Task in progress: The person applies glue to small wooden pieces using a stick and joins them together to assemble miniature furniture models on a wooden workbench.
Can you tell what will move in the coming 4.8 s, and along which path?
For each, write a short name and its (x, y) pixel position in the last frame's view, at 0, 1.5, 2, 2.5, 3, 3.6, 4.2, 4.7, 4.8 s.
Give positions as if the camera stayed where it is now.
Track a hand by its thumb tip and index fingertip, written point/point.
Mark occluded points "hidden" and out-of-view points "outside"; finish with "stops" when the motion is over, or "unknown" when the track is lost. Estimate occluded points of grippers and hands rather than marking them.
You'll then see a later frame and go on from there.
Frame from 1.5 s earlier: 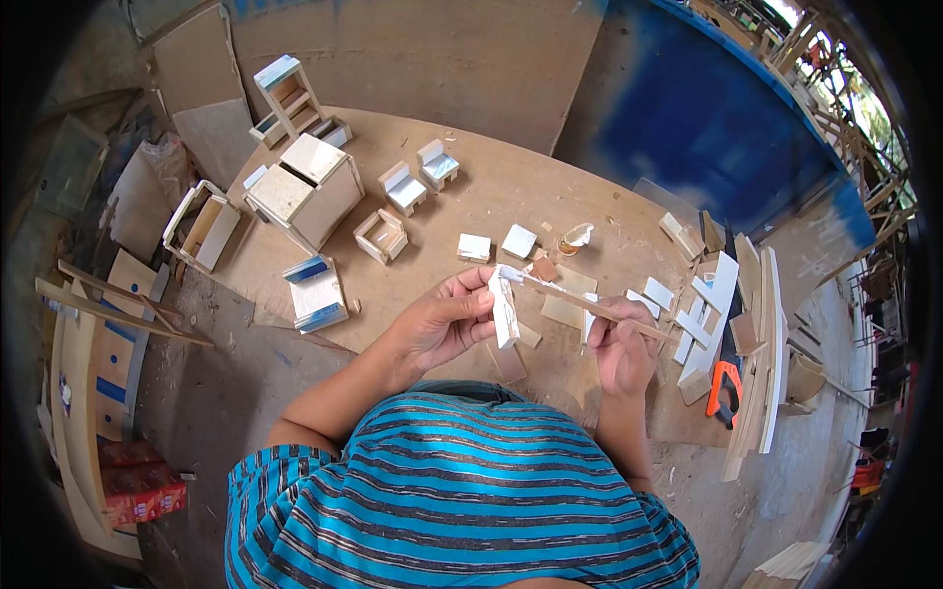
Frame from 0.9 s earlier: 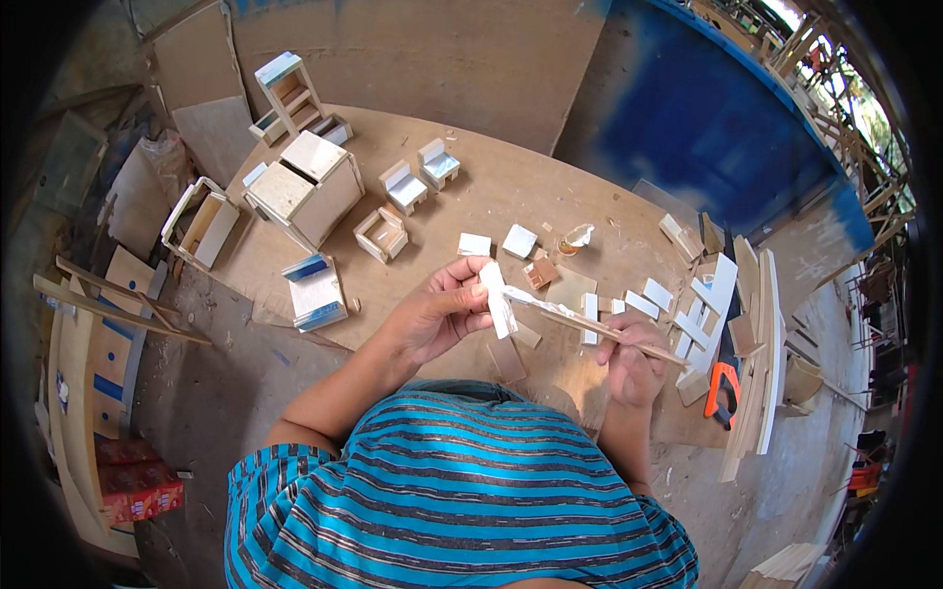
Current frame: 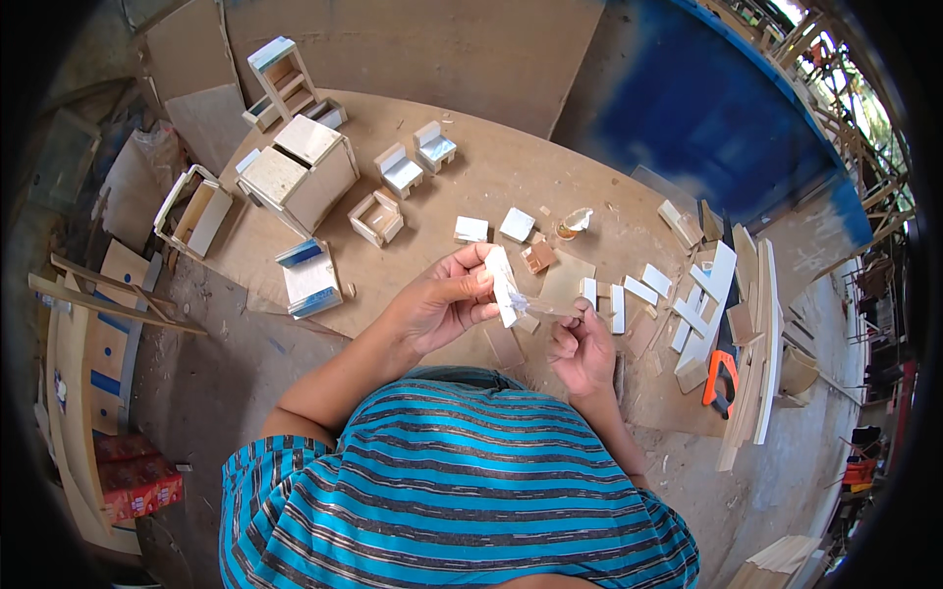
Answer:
long wooden glue stick: (557, 312) (598, 323) (603, 326) (607, 324) (602, 308) (560, 297) (597, 304) (627, 289) (646, 270)
white rectangular wooden panel: (504, 286) (490, 292) (483, 291) (483, 295) (486, 295) (499, 309) (491, 299) (479, 299) (474, 297)
left hand: (490, 272)/(503, 253) (481, 272)/(497, 260) (478, 272)/(492, 259) (480, 275)/(492, 264) (483, 274)/(497, 264) (490, 291)/(514, 277) (487, 278)/(502, 266) (478, 282)/(491, 270) (472, 280)/(484, 268)
right hand: (593, 309)/(579, 302) (635, 340)/(626, 331) (617, 336)/(612, 330) (614, 335)/(611, 325) (625, 324)/(615, 314) (595, 305)/(584, 294) (632, 314)/(622, 304) (636, 293)/(628, 287) (640, 264)/(632, 261)

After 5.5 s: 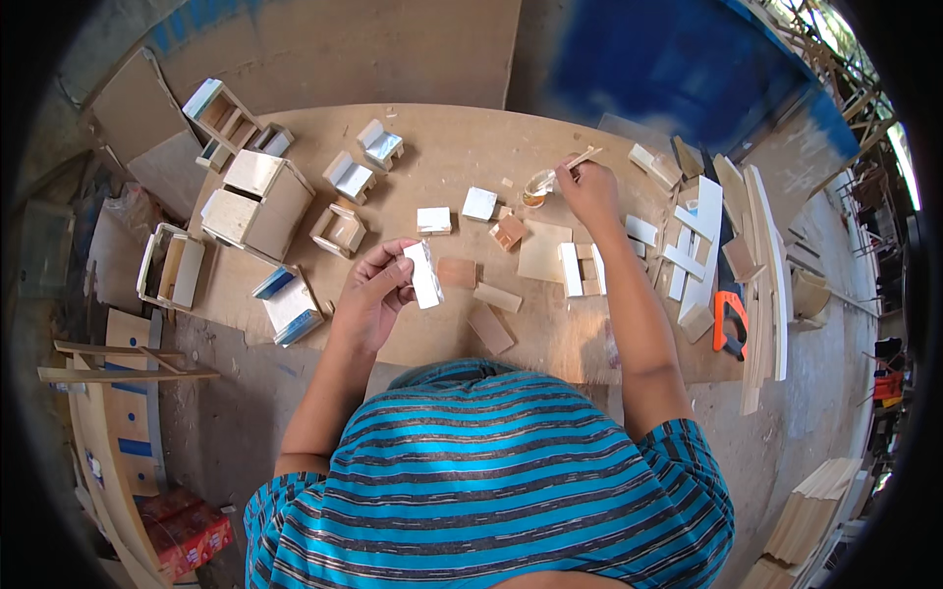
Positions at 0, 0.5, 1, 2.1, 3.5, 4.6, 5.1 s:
long wooden glue stick: (569, 165) (579, 184) stops
white rectangular wooden panel: (423, 275) (448, 271) (489, 276) (546, 288) (554, 272) (525, 271) (509, 275)
white wooden block with brown underside: (458, 272) (458, 272) (458, 272) (458, 272) (458, 272) (479, 276) (483, 289)
brown rectangular wooden piece: (492, 328) (492, 328) (492, 328) (492, 328) (430, 302) hidden hidden
left hand: (403, 259)/(414, 245) (427, 260)/(433, 247) (474, 266)/(480, 255) (442, 299)/(449, 251) (429, 299)/(436, 286) (460, 275)/(481, 257) (470, 295)/(486, 278)
right hand: (558, 168)/(560, 168) (551, 233)/(547, 231) (500, 260)/(480, 276) (562, 278)/(552, 275) (568, 273)/(563, 275) (541, 265)/(534, 264) (516, 274)/(518, 268)

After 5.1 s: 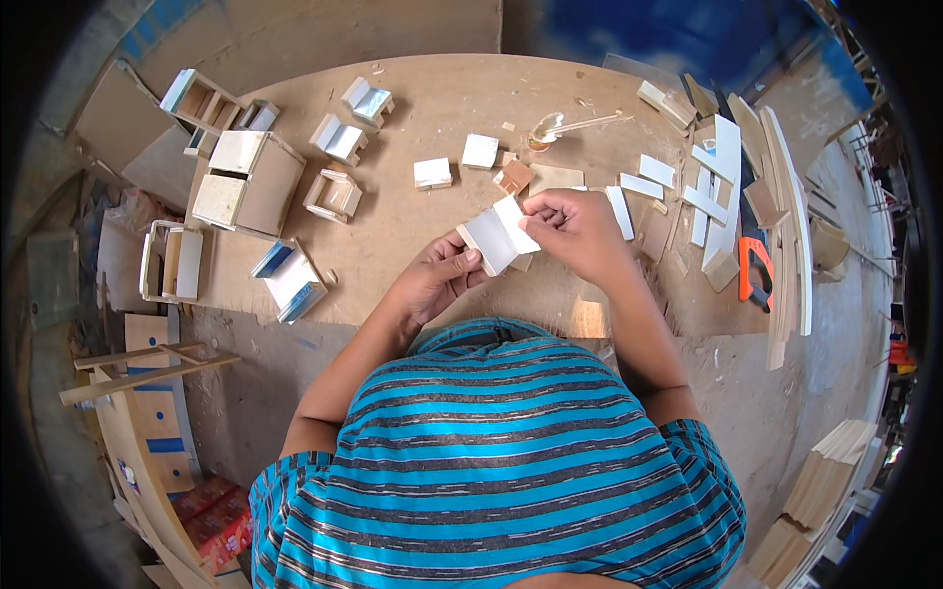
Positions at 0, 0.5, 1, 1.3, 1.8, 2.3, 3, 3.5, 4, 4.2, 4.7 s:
white rectangular wooden panel: (517, 225) (558, 205) (611, 215) (590, 230) (521, 236) (523, 226) (595, 230) (568, 233) (543, 235) (536, 239) (526, 245)
white wooden block with brown underside: (489, 241) (426, 224) (402, 236) (402, 227) (402, 227) (402, 227) (407, 221) (439, 228) (473, 251) (478, 261) (478, 259)
brown rectangular wooden piece: hidden (435, 273) (435, 273) (432, 272) (456, 250) (455, 252) (462, 278) stops
left hand: (475, 250)/(493, 230) (412, 226)/(430, 208) (407, 237)/(396, 212) (427, 278)/(420, 244) (437, 248)/(460, 231) (445, 257)/(457, 240) (414, 235)/(401, 193) (427, 215)/(451, 197) (477, 274)/(471, 211) (478, 286)/(477, 239) (474, 277)/(488, 244)
right hand: (524, 223)/(526, 217) (566, 203)/(561, 200) (623, 214)/(616, 211) (602, 223)/(594, 221) (529, 231)/(522, 228) (528, 223)/(527, 217) (605, 227)/(599, 227) (580, 228)/(573, 226) (554, 227)/(545, 228) (547, 231)/(537, 231) (539, 241)/(527, 234)

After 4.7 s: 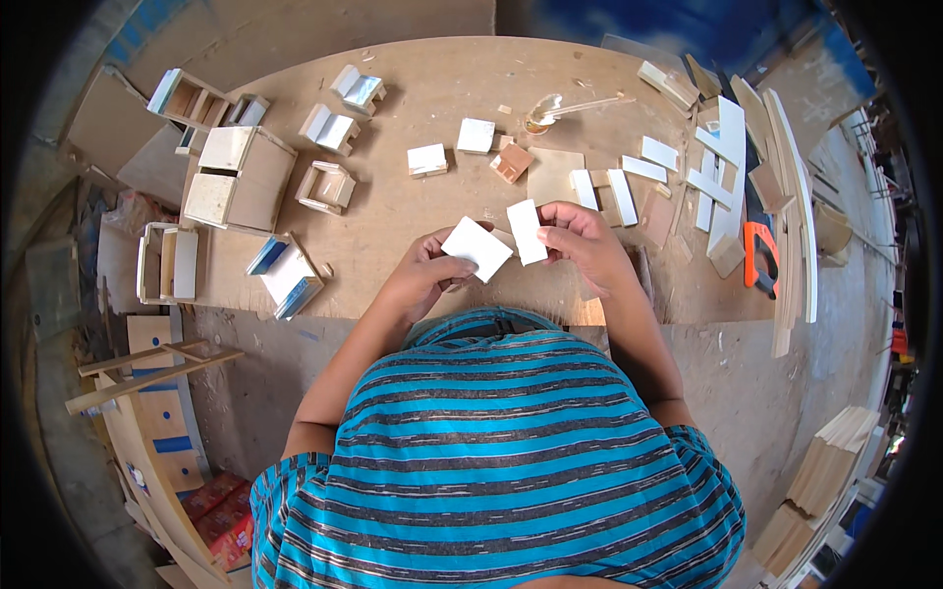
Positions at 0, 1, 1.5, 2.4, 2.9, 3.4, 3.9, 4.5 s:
white rectangular wooden panel: (526, 233) (509, 238) (501, 240) (500, 265) (503, 273) (499, 269) (499, 219) (427, 195)
white wooden block with brown underside: (476, 249) (479, 255) (479, 258) (472, 281) (470, 289) (470, 290) (485, 246) (435, 214)
left hand: (473, 267)/(487, 231) (462, 262)/(480, 243) (465, 268)/(484, 245) (481, 302)/(489, 238) (474, 298)/(489, 248) (474, 300)/(488, 247) (479, 276)/(484, 223) (436, 237)/(424, 195)
right hand: (539, 228)/(526, 221) (522, 245)/(520, 221) (519, 248)/(516, 226) (529, 274)/(516, 252) (534, 280)/(515, 264) (534, 277)/(517, 257) (536, 228)/(526, 190) (459, 231)/(449, 147)

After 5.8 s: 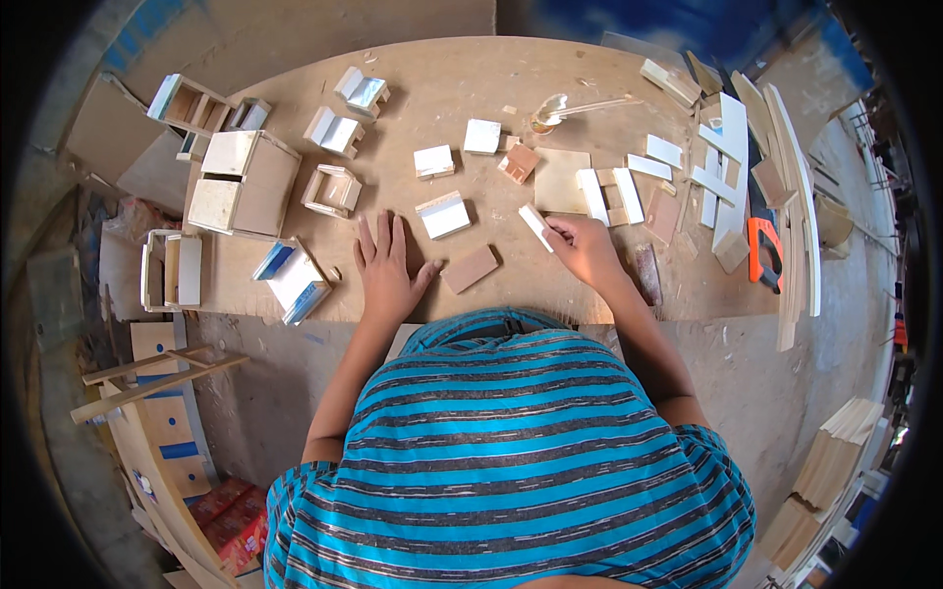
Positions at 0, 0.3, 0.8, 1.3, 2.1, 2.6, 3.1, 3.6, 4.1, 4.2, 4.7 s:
white square block with blue edge: (482, 137) (482, 137) (475, 138) (483, 208) (483, 198) (482, 199) (488, 196) (567, 232) (594, 241) stops
left hand: (434, 262)/(398, 219) (425, 297)/(392, 249) (420, 314)/(387, 270) (439, 275)/(392, 226) (453, 240)/(406, 179) (453, 240)/(405, 179) (455, 240)/(406, 177) (450, 241)/(402, 181) (446, 243)/(402, 185) stops
right hand: (543, 240)/(545, 227) (535, 206)/(537, 199) (489, 135)/(489, 126) (486, 193)/(487, 169) (487, 190)/(487, 166) (485, 196)/(483, 165) (486, 200)/(485, 164) (570, 223)/(558, 213) (524, 263)/(521, 251) (534, 255)/(533, 251) (510, 182)/(513, 151)

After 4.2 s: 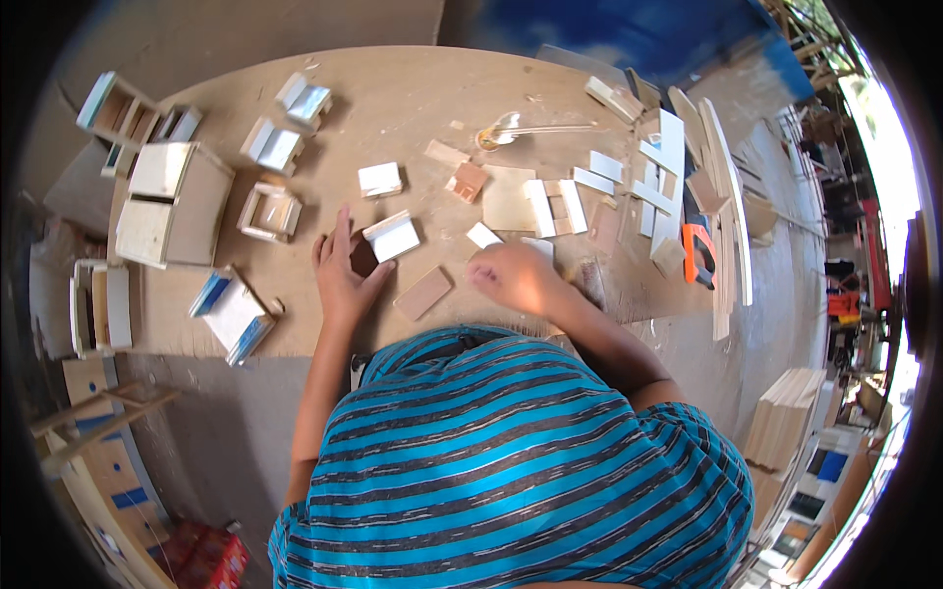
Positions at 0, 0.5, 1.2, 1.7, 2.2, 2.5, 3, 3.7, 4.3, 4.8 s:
orange-brown square block with white face: (467, 183) (458, 187) (432, 216) (431, 218) (431, 213) (431, 212) (431, 212) (421, 215) (411, 210) (420, 205)
right hand: (483, 273)/(482, 269) (456, 200)/(460, 168) (448, 236)/(429, 197) (440, 237)/(425, 198) (439, 232)/(425, 192) (438, 224)/(424, 194) (438, 222)/(432, 178) (434, 223)/(422, 181) (424, 213)/(405, 176) (432, 210)/(421, 175)

